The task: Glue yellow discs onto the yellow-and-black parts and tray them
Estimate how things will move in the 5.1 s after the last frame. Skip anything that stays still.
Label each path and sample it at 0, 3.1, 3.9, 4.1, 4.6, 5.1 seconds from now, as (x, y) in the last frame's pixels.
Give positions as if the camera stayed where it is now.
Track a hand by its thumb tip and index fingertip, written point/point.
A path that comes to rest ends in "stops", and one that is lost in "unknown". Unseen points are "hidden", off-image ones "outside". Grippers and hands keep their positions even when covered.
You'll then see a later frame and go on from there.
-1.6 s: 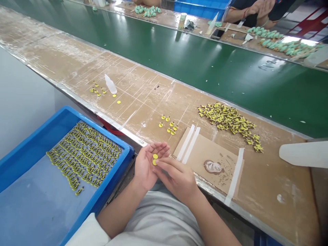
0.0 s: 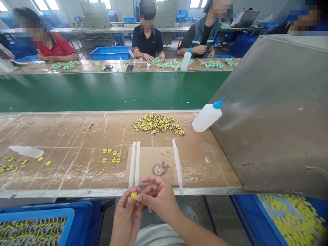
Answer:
yellow disc: (134, 196) (83, 211) (134, 171) stops
yellow disc: hidden (87, 220) hidden hidden hidden (128, 181)
yellow-and-black part: hidden (163, 137) (163, 163) (161, 166) (160, 165) (159, 166)
left hand: (132, 196)/(133, 190) (80, 217)/(76, 196) (134, 174)/(132, 167) (134, 172)/(132, 166) (135, 173)/(133, 166) (136, 175)/(134, 167)
right hand: (139, 195)/(144, 183) (165, 139)/(166, 135) (165, 166)/(166, 160) (163, 169)/(163, 163) (164, 169)/(162, 165) (162, 170)/(161, 166)

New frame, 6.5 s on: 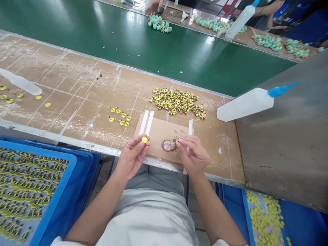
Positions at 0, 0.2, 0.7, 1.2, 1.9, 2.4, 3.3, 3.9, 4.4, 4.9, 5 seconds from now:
yellow disc: (145, 139) (146, 142) (158, 150) (158, 152) (157, 152) (158, 152) (157, 153) stops
yellow-and-black part: (175, 141) (179, 143) (167, 150) (163, 152) (161, 151) (161, 152) stops
left hand: (144, 143)/(143, 135) (146, 145)/(145, 137) (157, 152)/(158, 144) (158, 154)/(158, 146) (158, 155)/(156, 146) (158, 154)/(157, 147) (159, 157)/(158, 148) (161, 157)/(161, 149) (157, 156)/(155, 150) (159, 157)/(157, 152) (160, 158)/(157, 151)
right hand: (178, 146)/(179, 142) (183, 144)/(185, 141) (172, 153)/(175, 149) (168, 155)/(171, 151) (166, 156)/(169, 153) stops

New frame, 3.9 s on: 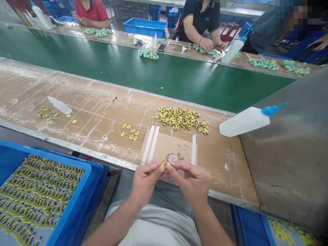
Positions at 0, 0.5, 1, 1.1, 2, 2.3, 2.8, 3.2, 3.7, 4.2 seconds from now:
yellow disc: (163, 165) (162, 165) (163, 165) (163, 166) (162, 167) (160, 166) (155, 166) (145, 160) hidden hidden
yellow disc: hidden hidden hidden hidden hidden hidden hidden (127, 172) (94, 167) (95, 170)
yellow-and-black part: (166, 165) (164, 165) (165, 165) (165, 165) (165, 167) (162, 166) (156, 166) (146, 159) (124, 140) (124, 140)
left hand: (165, 168)/(165, 161) (161, 167)/(161, 162) (164, 168)/(162, 163) (164, 169)/(162, 163) (163, 171)/(163, 165) (160, 172)/(160, 166) (154, 171)/(155, 167) (143, 166)/(142, 157) (91, 158)/(98, 151) (93, 165)/(98, 154)
right hand: (169, 169)/(172, 166) (168, 167)/(170, 163) (169, 168)/(171, 165) (169, 168)/(171, 165) (168, 166)/(169, 165) (165, 166)/(166, 165) (158, 166)/(160, 164) (146, 158)/(149, 154) (122, 141)/(121, 140) (120, 142)/(121, 139)

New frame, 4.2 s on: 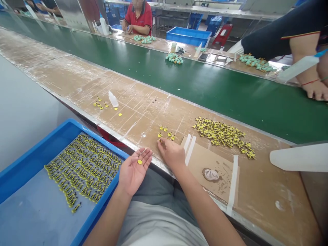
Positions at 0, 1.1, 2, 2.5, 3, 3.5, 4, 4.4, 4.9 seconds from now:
yellow disc: (140, 162) (187, 185) hidden hidden (216, 227) (202, 162) (204, 159) stops
yellow-and-black part: hidden hidden hidden (247, 151) (259, 159) (253, 171) (234, 175) (226, 173) (226, 175)
left hand: (140, 157)/(143, 148) (188, 190)/(187, 178) unknown
right hand: (161, 142)/(161, 139) (194, 187)/(191, 185) (263, 165)/(261, 159) (248, 151)/(245, 149) (263, 164)/(255, 159) (254, 174)/(254, 168) (237, 181)/(241, 177) (227, 179)/(232, 176) (227, 180)/(232, 177)

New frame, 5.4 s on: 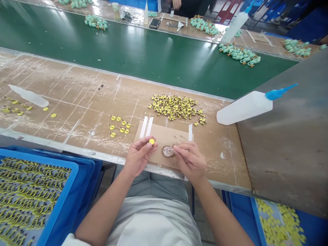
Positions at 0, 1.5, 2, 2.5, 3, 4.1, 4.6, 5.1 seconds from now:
yellow disc: (152, 141) (156, 160) (155, 161) (155, 162) (156, 163) (153, 168) stops
yellow-and-black part: (173, 148) (161, 160) (158, 160) (158, 161) (158, 163) (155, 167) stops
left hand: (151, 144)/(151, 137) (156, 163)/(156, 153) (156, 162)/(157, 154) (157, 166)/(157, 157) (157, 169)/(157, 159) (155, 174)/(154, 165) (152, 174)/(153, 166) (150, 173)/(152, 167)
right hand: (176, 152)/(174, 148) (167, 164)/(169, 160) (165, 166)/(167, 162) (163, 166)/(163, 162) (164, 168)/(165, 164) (160, 170)/(161, 166) stops

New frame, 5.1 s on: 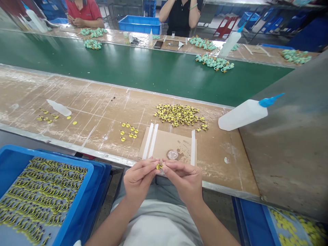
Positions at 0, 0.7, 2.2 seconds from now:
yellow disc: (158, 167) (155, 169) outside
yellow-and-black part: (160, 166) (158, 168) outside
left hand: (157, 171)/(159, 164) (155, 174)/(156, 167) outside
right hand: (164, 168)/(166, 166) (161, 169)/(163, 166) (123, 163)/(130, 155)

